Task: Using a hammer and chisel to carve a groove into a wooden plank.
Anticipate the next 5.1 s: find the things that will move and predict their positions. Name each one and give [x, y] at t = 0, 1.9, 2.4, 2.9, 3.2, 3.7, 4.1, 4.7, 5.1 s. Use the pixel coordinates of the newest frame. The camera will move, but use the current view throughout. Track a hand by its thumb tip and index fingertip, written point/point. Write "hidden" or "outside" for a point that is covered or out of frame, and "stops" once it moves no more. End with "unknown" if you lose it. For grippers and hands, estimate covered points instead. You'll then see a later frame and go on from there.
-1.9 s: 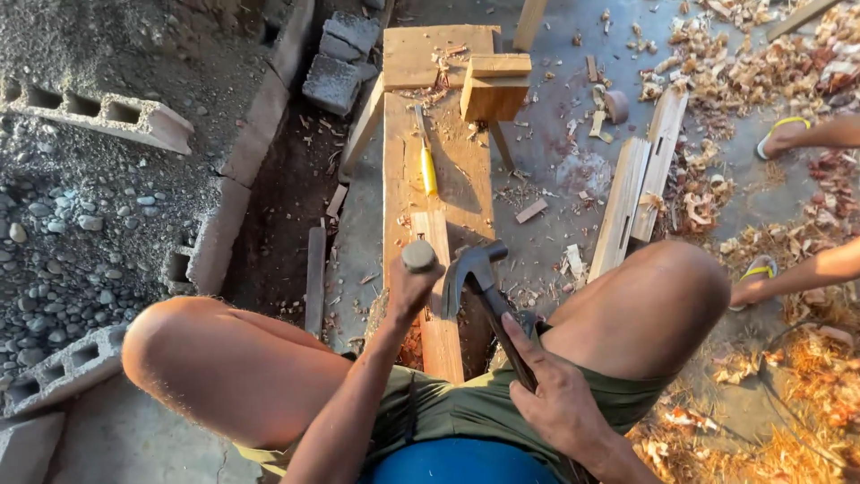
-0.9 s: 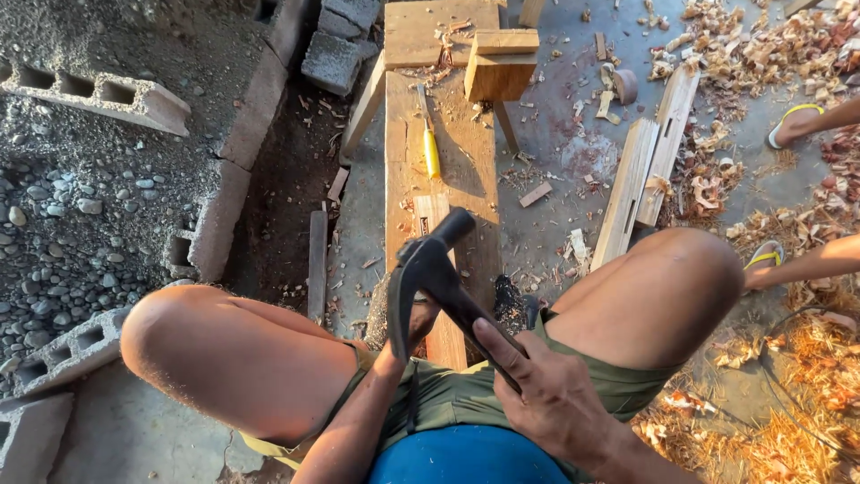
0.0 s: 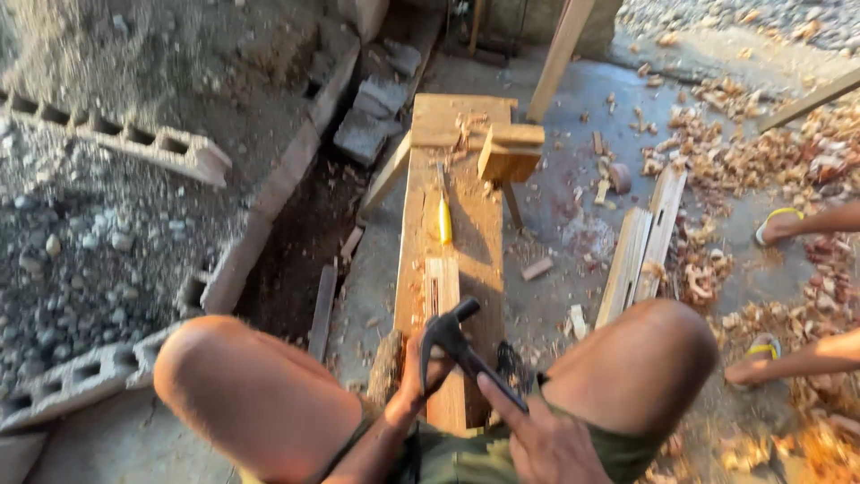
claw hammer: [477, 368] hidden [635, 363] [631, 353] [629, 355] [634, 349] [722, 213] [521, 177] [509, 137]
yellow-handled chisel: [443, 204] [448, 191] [433, 200] [423, 219] [432, 211] [439, 214] stops
wide wooden-handled chisel: [430, 360] [477, 234] stops
left hand: [457, 346]/[457, 332] [452, 238]/[457, 234] [447, 186]/[436, 183] [416, 185]/[426, 196] [453, 184]/[447, 194] [468, 200]/[458, 210] [473, 206]/[464, 212] [460, 206]/[453, 216] [465, 209]/[457, 219]

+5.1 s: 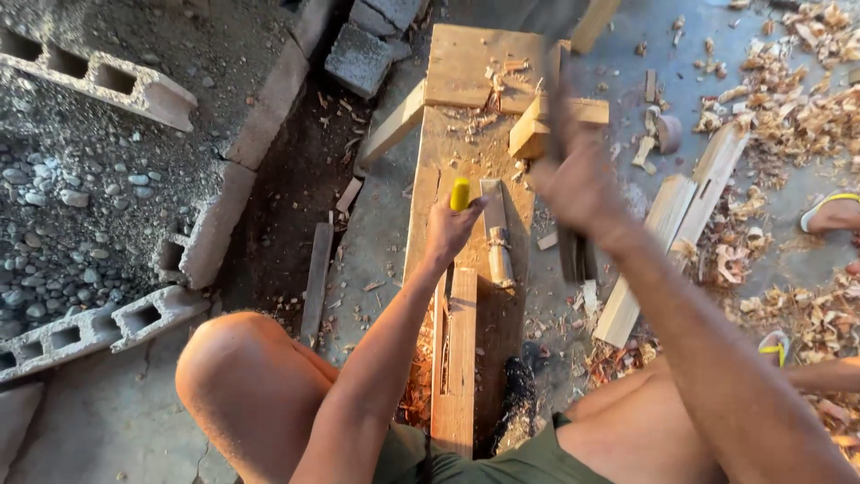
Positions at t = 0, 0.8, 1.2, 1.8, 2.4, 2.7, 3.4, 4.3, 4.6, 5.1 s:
claw hammer: [564, 141] [517, 236] [567, 141] [579, 141] [556, 169] [527, 278] [528, 251] [541, 241] [535, 332] [562, 333]
yellow-handled chisel: [453, 235] [452, 250] [450, 253] [450, 255] [448, 265] [451, 275] [449, 269] [451, 277] [451, 323] [420, 313]
left hand: [483, 200]/[472, 207] [479, 235]/[464, 243] [480, 219]/[468, 232] [473, 222]/[463, 231] [475, 232]/[463, 241] [476, 240]/[470, 240] [477, 243]/[465, 250] [476, 252]/[467, 258] [481, 294]/[469, 303] [450, 281]/[438, 289]
right hand: [541, 180]/[564, 139] [513, 266]/[491, 203] [544, 182]/[560, 92] [550, 181]/[566, 97] [534, 210]/[544, 127] [522, 300]/[497, 240] [524, 278]/[498, 210] [522, 258]/[516, 188] [528, 354]/[509, 283] [544, 353]/[553, 281]

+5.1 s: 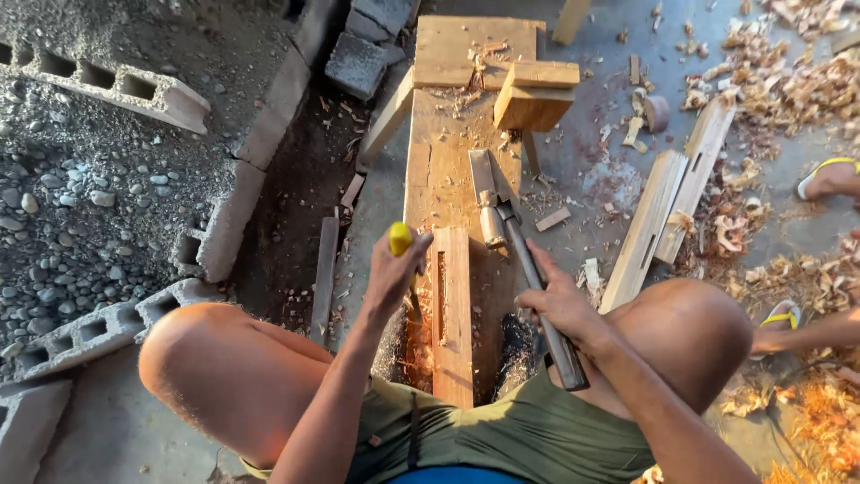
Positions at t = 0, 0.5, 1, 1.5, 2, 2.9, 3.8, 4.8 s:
claw hammer: [536, 285] [540, 289] [536, 291] [534, 283] [472, 217] [511, 100] [485, 189] [516, 251]
yellow-handled chisel: [406, 269] [421, 210] [426, 212] [435, 219] [439, 222] [440, 195] [443, 208] [437, 260]
left hand: [430, 238]/[422, 249] [431, 165]/[425, 184] [440, 172]/[435, 191] [452, 179]/[445, 194] [456, 187]/[451, 188] [458, 164]/[451, 173] [461, 177]/[451, 184] [469, 256]/[458, 258]
right hand: [520, 302]/[526, 241] [521, 303]/[533, 246] [518, 302]/[527, 246] [522, 293]/[528, 229] [484, 228]/[454, 170] [491, 122]/[515, 46] [487, 195]/[470, 141] [508, 273]/[503, 211]

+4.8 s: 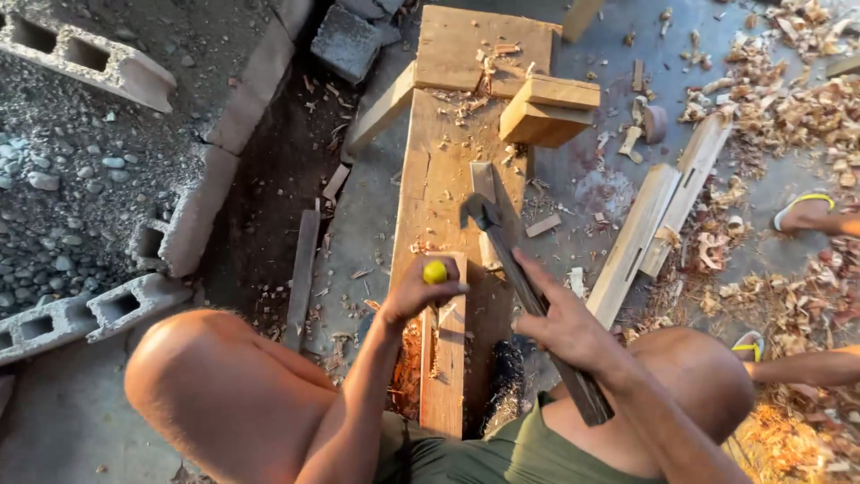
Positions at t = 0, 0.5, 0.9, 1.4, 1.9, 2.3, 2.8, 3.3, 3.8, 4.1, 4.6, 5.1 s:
claw hammer: [529, 298] [550, 315] [547, 325] [542, 319] [548, 312] [566, 247] [519, 237] [502, 244] [500, 249] [509, 265] [575, 130] [533, 184]
yellow-handled chisel: [434, 293] [395, 317] [396, 355] [409, 252] [424, 237] [445, 239] [443, 246] [445, 251] [445, 247] [448, 266] [437, 242] [439, 250]
left hand: [471, 292]/[458, 291] [453, 309]/[436, 300] [439, 386]/[436, 381] [433, 200]/[428, 211] [446, 188]/[439, 209] [471, 203]/[458, 213] [465, 213]/[455, 219] [464, 217]/[458, 219] [468, 214]/[462, 218] [480, 246]/[472, 248] [459, 211]/[450, 222] [461, 221]/[451, 230]
right hand: [519, 324]/[516, 248] [533, 333]/[549, 262] [529, 345]/[544, 273] [523, 336]/[538, 267] [528, 331]/[545, 268] [542, 270]/[568, 186] [510, 263]/[488, 189] [493, 269]/[467, 202] [502, 250]/[487, 189] [499, 287]/[482, 218] [528, 167]/[554, 67] [510, 207]/[500, 129]

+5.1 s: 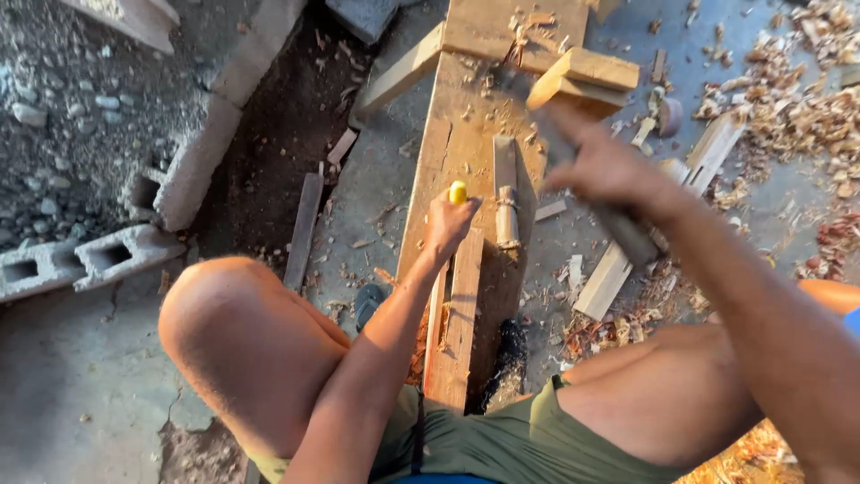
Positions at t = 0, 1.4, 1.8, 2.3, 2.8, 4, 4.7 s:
claw hammer: [575, 164] [569, 246] [666, 163] [577, 223] [548, 242] [551, 281] [561, 296]
yellow-handled chisel: [453, 226] [448, 239] [460, 245] [459, 243] [461, 245] [460, 261] [410, 311]
left hand: [479, 197]/[466, 205] [483, 211]/[471, 223] [495, 208]/[480, 223] [492, 210]/[480, 219] [494, 214]/[487, 220] [491, 240]/[482, 245] [482, 345]/[456, 311]
right hand: [548, 186]/[545, 101] [554, 278]/[546, 200] [625, 205]/[663, 96] [562, 243]/[557, 163] [540, 268]/[519, 195] [542, 310]/[522, 239] [545, 319]/[560, 250]

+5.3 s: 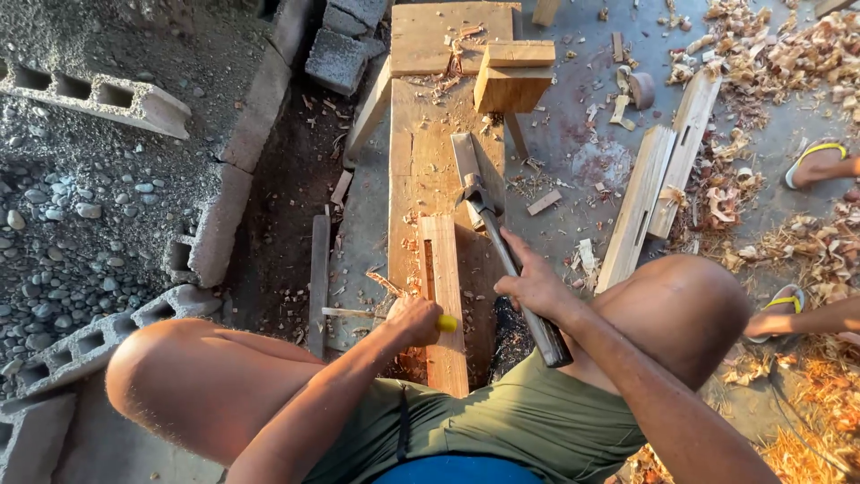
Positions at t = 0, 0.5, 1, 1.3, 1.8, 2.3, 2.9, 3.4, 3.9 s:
claw hammer: [512, 268] [510, 271] [520, 273] [512, 273] [527, 268] [483, 243] [481, 243] [496, 149] [482, 246]
yellow-handled chisel: [396, 317] [362, 276] [395, 343] [417, 259] [429, 244] [431, 248] [428, 253] stops
left hand: [431, 330]/[433, 326] [412, 288]/[416, 280] [434, 348]/[430, 348] [446, 232]/[435, 241] [456, 207]/[442, 223] [455, 209]/[448, 220] [450, 219]/[442, 224] [447, 217]/[437, 228] [444, 224]/[433, 231]
right hand: [499, 287]/[502, 227] [499, 288]/[508, 226] [507, 294]/[513, 233] [501, 294]/[506, 232] [510, 284]/[519, 223] [492, 249]/[465, 184] [489, 250]/[460, 192] [490, 198]/[472, 129] [485, 252]/[463, 192]

